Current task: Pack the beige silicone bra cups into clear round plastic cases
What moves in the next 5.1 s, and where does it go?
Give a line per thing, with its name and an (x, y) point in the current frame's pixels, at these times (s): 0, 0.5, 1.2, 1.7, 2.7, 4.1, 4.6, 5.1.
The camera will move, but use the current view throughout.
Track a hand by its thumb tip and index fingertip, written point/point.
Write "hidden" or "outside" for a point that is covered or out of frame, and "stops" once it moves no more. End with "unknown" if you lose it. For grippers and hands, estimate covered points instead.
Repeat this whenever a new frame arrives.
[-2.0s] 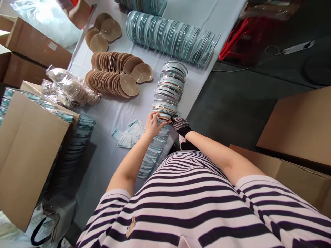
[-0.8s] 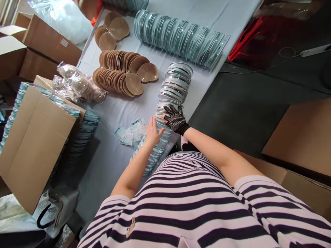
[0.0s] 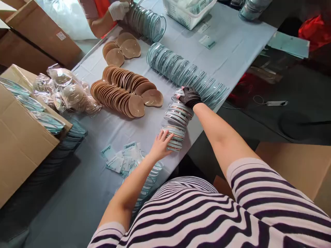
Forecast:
stack of filled clear plastic cases: (178, 118) (180, 127) (179, 126) (181, 129) stops
left hand: (171, 151)/(173, 134) (179, 144)/(168, 134) (171, 127)/(160, 127) (171, 105)/(168, 104) (172, 105)/(171, 105) (172, 108)/(173, 109) stops
right hand: (177, 96)/(182, 86) (165, 111)/(162, 103) (185, 114)/(184, 113) (180, 104)/(176, 103) unknown

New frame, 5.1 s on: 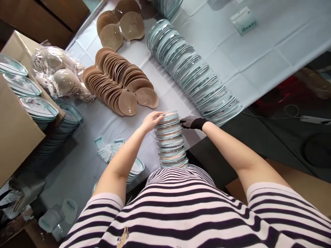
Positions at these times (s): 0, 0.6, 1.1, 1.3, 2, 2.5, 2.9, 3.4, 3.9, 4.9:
stack of filled clear plastic cases: (170, 140) (170, 139) (169, 141) (170, 139) (169, 138) (168, 140) (168, 138) (166, 137) (163, 136) (164, 130)
left hand: (163, 116)/(165, 114) (163, 116)/(165, 114) (163, 115)/(165, 112) (165, 118)/(164, 112) (164, 118)/(163, 113) (164, 117)/(163, 111) (161, 119)/(161, 112) (160, 117)/(160, 111) (159, 115)/(155, 105) (175, 158)/(169, 146)
right hand: (182, 126)/(182, 128) (179, 126)/(180, 131) (164, 125)/(164, 122) (185, 137)/(181, 136) (173, 139)/(176, 142) (158, 141)/(161, 141) (184, 148)/(180, 147) (171, 149)/(174, 150) (148, 153)/(151, 151) (177, 156)/(178, 160)

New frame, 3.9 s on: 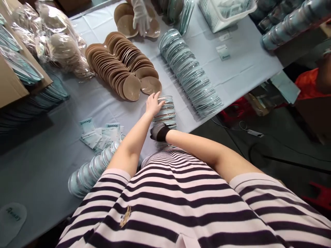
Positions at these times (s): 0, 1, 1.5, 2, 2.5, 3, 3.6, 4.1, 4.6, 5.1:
stack of filled clear plastic cases: (164, 121) (165, 116) (165, 117) (168, 116) (168, 117) (171, 131) (283, 52) (310, 21) hidden hidden
left hand: (163, 101)/(160, 93) (172, 143)/(168, 131) (167, 141)/(148, 134) (170, 142)/(153, 134) (172, 142)/(151, 136) (155, 143)/(158, 140) (231, 72)/(237, 71) (255, 55)/(257, 57) (251, 84)/(242, 88) unknown
right hand: (149, 134)/(151, 134) (173, 141)/(174, 145) unknown

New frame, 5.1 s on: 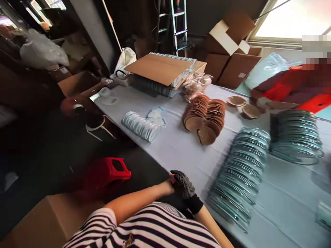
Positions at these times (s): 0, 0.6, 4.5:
row of empty clear plastic cases: (141, 126) (144, 128) (179, 142)
right hand: (175, 180)/(168, 175) (155, 136)/(165, 133) (198, 125)/(196, 126)

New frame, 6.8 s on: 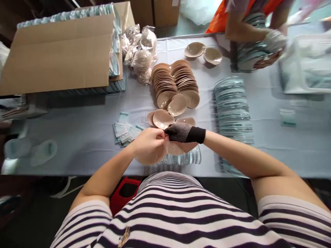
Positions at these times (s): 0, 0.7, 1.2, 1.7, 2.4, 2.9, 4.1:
pair of beige silicone bra cups: (167, 146) (157, 178) (156, 181) (162, 178) (158, 173) (155, 169) (119, 137)
left hand: (160, 141)/(161, 144) (157, 167)/(157, 168) (154, 169)/(152, 173) (161, 174)/(156, 176) (153, 174)/(160, 170) (154, 147)/(159, 160) (116, 137)/(121, 135)

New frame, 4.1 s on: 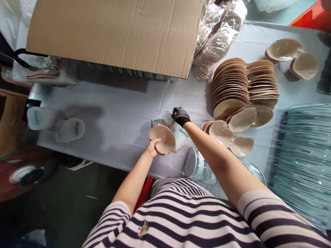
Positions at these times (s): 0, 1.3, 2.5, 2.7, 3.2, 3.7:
pair of beige silicone bra cups: (162, 138) (278, 195) (246, 187) (247, 186) (248, 188) (245, 187)
small white and teal sachet: (169, 115) (270, 196) hidden hidden hidden hidden
left hand: (161, 138)/(163, 135) (265, 201)/(261, 189) (240, 191)/(259, 180) (245, 195)/(261, 182) (249, 200)/(260, 186) (242, 194)/(245, 186)

